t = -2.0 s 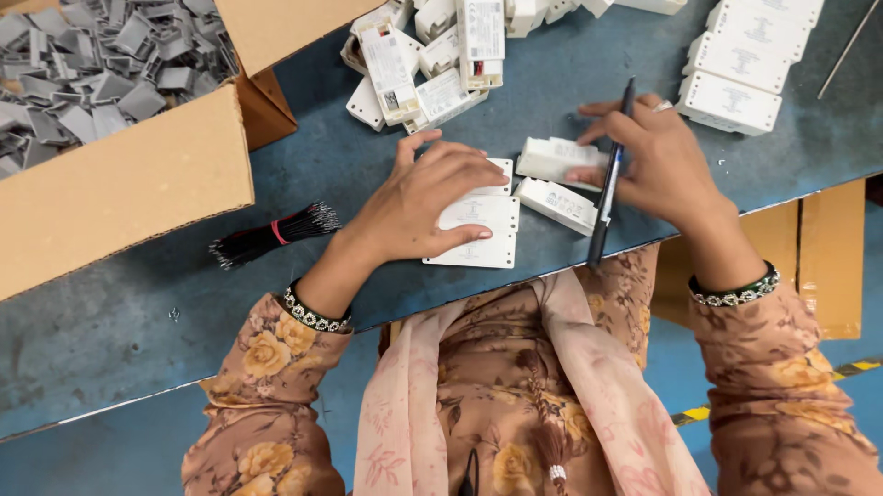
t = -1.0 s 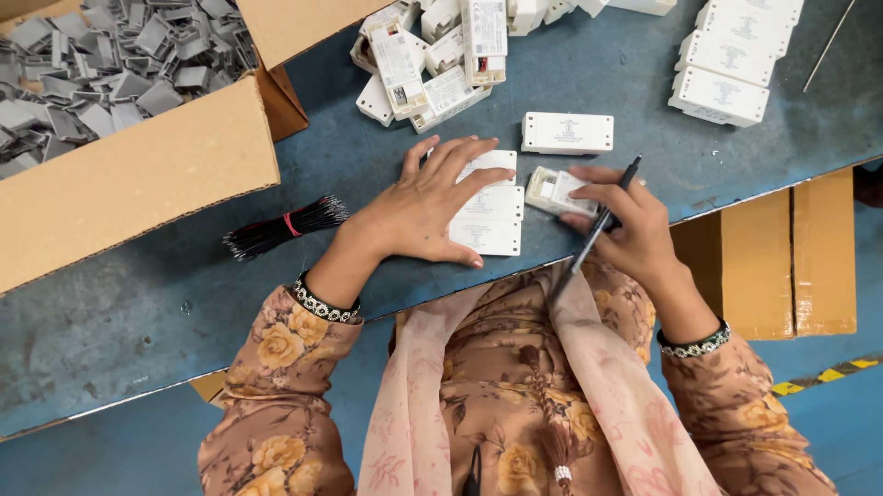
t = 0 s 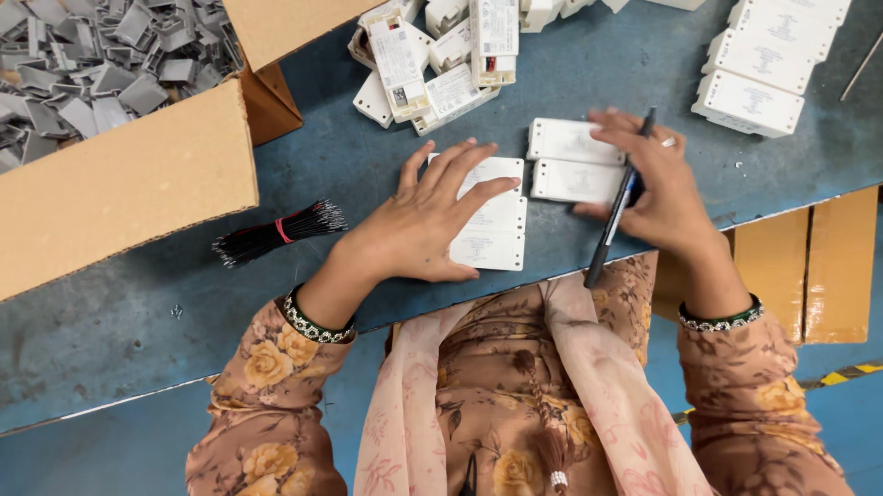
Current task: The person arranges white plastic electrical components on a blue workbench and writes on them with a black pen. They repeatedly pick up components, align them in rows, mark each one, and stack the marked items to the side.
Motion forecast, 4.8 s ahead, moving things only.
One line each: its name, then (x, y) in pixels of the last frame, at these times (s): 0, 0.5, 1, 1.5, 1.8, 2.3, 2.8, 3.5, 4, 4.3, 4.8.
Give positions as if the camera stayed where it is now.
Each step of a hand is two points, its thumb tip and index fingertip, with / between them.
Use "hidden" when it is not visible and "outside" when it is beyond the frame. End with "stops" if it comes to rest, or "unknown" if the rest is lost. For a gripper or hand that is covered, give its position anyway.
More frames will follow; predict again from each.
black pen: (621, 198) (601, 253) (642, 246) (629, 269) (629, 276) (611, 273) (612, 283) (625, 287) (613, 284) (660, 283) (610, 258)
white plastic component: (484, 252) (484, 246) (467, 267) (467, 267) (467, 267) (467, 267) (467, 267) (467, 267) (467, 267) (467, 267) (475, 277)
white plastic component: (488, 215) (487, 206) (469, 231) (469, 231) (469, 231) (469, 231) (469, 231) (469, 231) (469, 231) (469, 231) (479, 234)
white plastic component: (484, 176) (486, 168) (473, 199) stops
white plastic component: (577, 182) (567, 243) (571, 249) (562, 258) (559, 264) (554, 267) (560, 274) stops
white plastic component: (575, 141) (568, 207) (565, 233) (565, 233) (565, 233) (565, 233) (565, 233) (565, 233) (565, 233) (565, 233) (570, 239)
white plastic component: (455, 95) (455, 95) (455, 95) (468, 98) (582, 182) (589, 199) (620, 238) (620, 238) (620, 238) (620, 238) (596, 222)
white plastic component: (495, 39) (495, 39) (495, 39) (495, 39) (495, 39) (495, 39) (495, 39) (567, 118) (572, 161) (570, 168) (576, 166)
white plastic component: (399, 66) (399, 66) (399, 66) (375, 35) (318, 110) stops
left hand: (476, 281)/(513, 179) (477, 274)/(513, 174) (462, 151)/(452, 101) (464, 110)/(453, 61) (566, 125)/(554, 136) (551, 171)/(532, 138) (520, 173)/(541, 137) (544, 135)/(557, 77) (580, 180)/(598, 133) (510, 154)/(510, 89) (508, 297)/(488, 175)
right hand: (579, 223)/(602, 133) (559, 270)/(582, 193) (595, 240)/(632, 177) (582, 255)/(622, 201) (571, 269)/(627, 211) (555, 268)/(608, 212) (553, 306)/(601, 214) (563, 299)/(614, 215) (556, 304)/(613, 211) (613, 292)/(653, 182) (560, 287)/(587, 171)

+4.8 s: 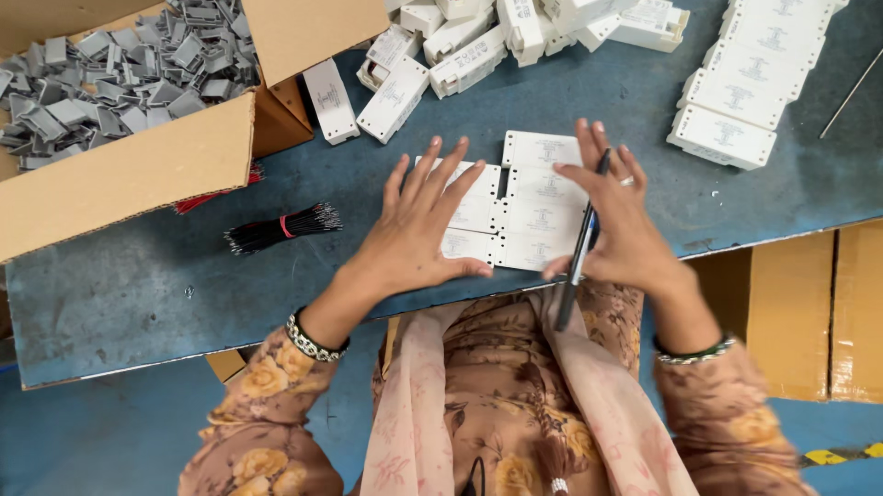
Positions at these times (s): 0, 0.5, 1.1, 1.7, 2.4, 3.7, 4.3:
black pen: (582, 240) (588, 185) (588, 147) (600, 141) (621, 252) (551, 295) (556, 295)
white plastic component: (457, 248) (451, 270) (515, 284) (511, 267) (479, 241) (451, 226) (451, 227)
white plastic component: (464, 214) (460, 235) (531, 253) (533, 236) (500, 216) (486, 202) (486, 202)
white plastic component: (462, 179) (462, 201) (530, 215) (541, 200) (521, 185) stops
white plastic component: (539, 251) (554, 193) (551, 185) (561, 171) (543, 158) stops
white plastic component: (544, 218) (563, 158) (560, 153) (561, 139) (548, 123) stops
white plastic component: (555, 185) (579, 127) (575, 123) (571, 107) (560, 92) stops
white plastic component: (548, 152) (588, 93) (582, 92) (582, 75) (561, 66) stops
left hand: (490, 275)/(474, 164) (478, 303)/(491, 206) (521, 315)/(559, 233) (517, 299)/(567, 206) (456, 268)/(470, 205) (453, 255)/(462, 216) (454, 256)/(462, 216)
right hand: (538, 268)/(560, 160) (550, 221)/(578, 111) (559, 155)/(589, 83) (577, 126)/(604, 77) (532, 227)/(538, 220) (470, 259)/(478, 253) (472, 259)/(481, 253)

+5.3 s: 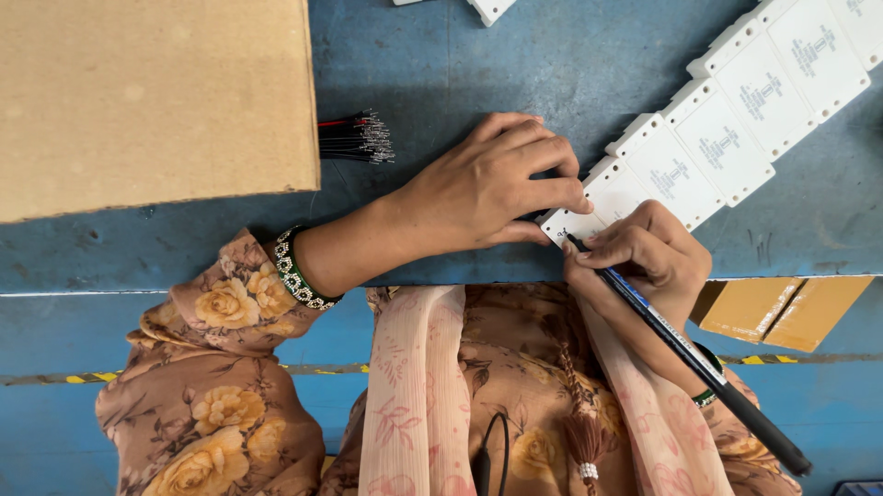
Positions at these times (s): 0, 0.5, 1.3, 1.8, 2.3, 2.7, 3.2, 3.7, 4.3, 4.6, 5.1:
black pen: (687, 353) (683, 347) (734, 318) (725, 317) (727, 318) (730, 319) (729, 316) (738, 318) (741, 317) (780, 282) (758, 280)
white plastic component: (577, 236) (575, 235) (585, 247) (585, 246) (585, 247) (586, 248) stops
left hand: (540, 246)/(580, 206) (541, 247)/(581, 205) (535, 250)/(589, 196) (537, 246)/(591, 195) (536, 246)/(590, 195) (538, 246)/(591, 196) (538, 247)/(592, 195) (539, 246)/(591, 195) (538, 249)/(591, 197) (577, 244)/(603, 150) (577, 244)/(606, 156)
right hand: (569, 257)/(588, 256) (570, 250)/(590, 253) (609, 225)/(629, 229) (604, 227)/(623, 225) (606, 228)/(624, 226) (608, 226)/(632, 230) (610, 221)/(631, 228) (615, 220)/(636, 231) (618, 217)/(639, 229) (649, 196)/(674, 206) (634, 182)/(656, 195)

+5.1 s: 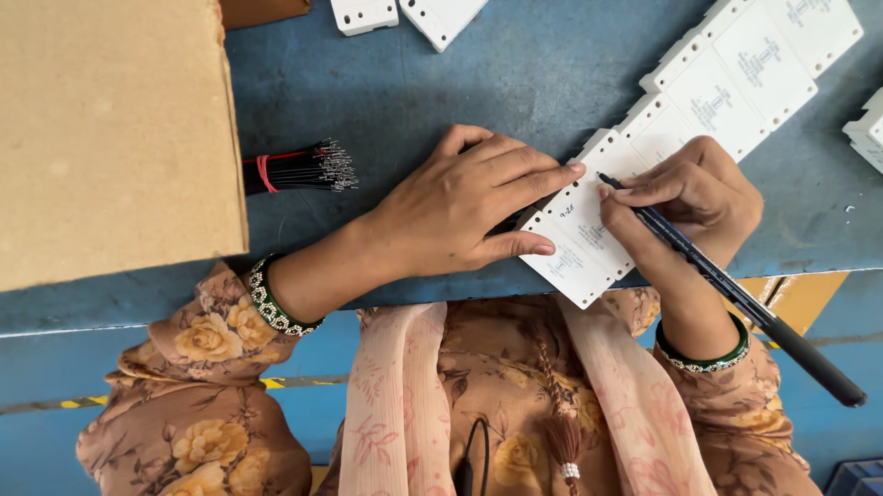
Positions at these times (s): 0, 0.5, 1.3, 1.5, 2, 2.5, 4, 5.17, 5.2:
black pen: (731, 288) (735, 290) (742, 292) (737, 290) (742, 295) (744, 293) (775, 256) stops
right hand: (607, 192)/(628, 204) (610, 192)/(631, 204) (613, 191)/(634, 199) (610, 186)/(631, 195) (614, 189)/(638, 196) (615, 187)/(636, 202) (643, 171)/(664, 180) stops

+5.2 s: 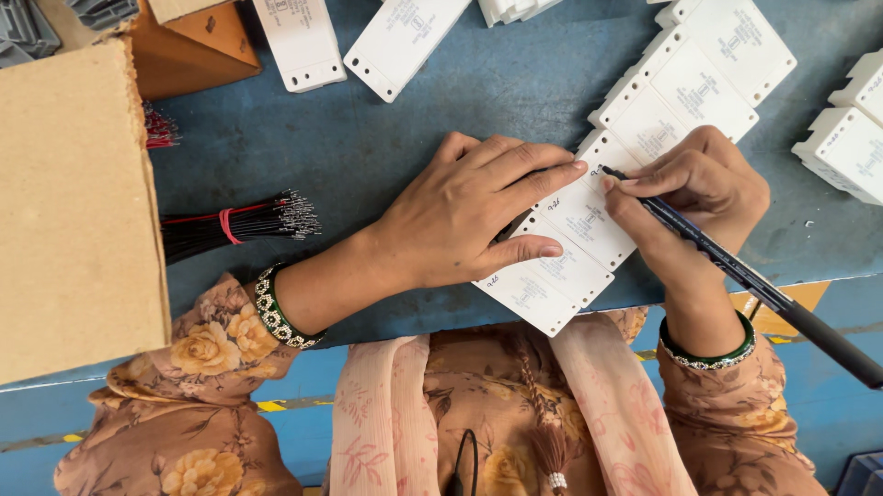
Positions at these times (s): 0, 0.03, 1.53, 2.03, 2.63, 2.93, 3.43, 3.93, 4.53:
black pen: (745, 277) (745, 277) (786, 223) (773, 233) (766, 229) (767, 226) (765, 228) (767, 234) (767, 235)
left hand: (557, 261)/(578, 168) (557, 261)/(578, 168) (595, 218)/(609, 114) (589, 218)/(600, 122) (589, 218)/(600, 123) (588, 219)/(601, 126) (588, 221)/(600, 126) (587, 225)/(599, 131) (586, 225)/(600, 134)
right hand: (611, 186)/(632, 198) (612, 186)/(632, 198) (638, 146)/(664, 155) (629, 153)/(651, 159) (629, 152)/(652, 159) (631, 153)/(657, 151) (632, 148)/(657, 150) (634, 152)/(659, 159) (634, 148)/(659, 157)

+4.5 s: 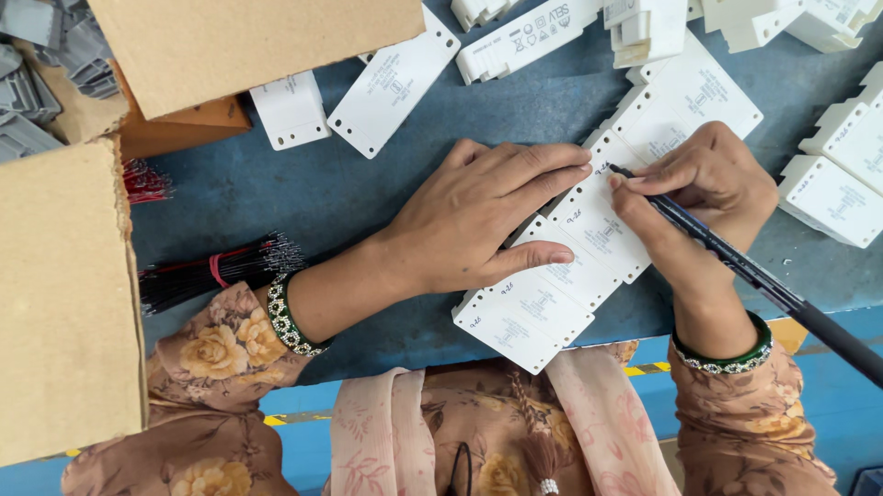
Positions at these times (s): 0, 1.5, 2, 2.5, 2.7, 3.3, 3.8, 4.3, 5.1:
black pen: (746, 271) (759, 212) (763, 210) (762, 209) (763, 207) (765, 207) (761, 208) (761, 208) (783, 207)
left hand: (569, 263)/(582, 171) (602, 231)/(610, 126) (602, 234)/(612, 126) (602, 234)/(610, 127) (601, 234)/(612, 126) (602, 234)/(611, 126) (601, 234)/(611, 125) (601, 233)/(611, 126) (604, 232)/(625, 118)
right hand: (618, 180)/(642, 190) (641, 156)/(665, 155) (643, 152)/(670, 152) (643, 149)/(669, 148) (646, 153)/(670, 151) (648, 147)/(672, 152) (643, 152)/(667, 156) (645, 151)/(668, 148) (659, 148)/(684, 155)

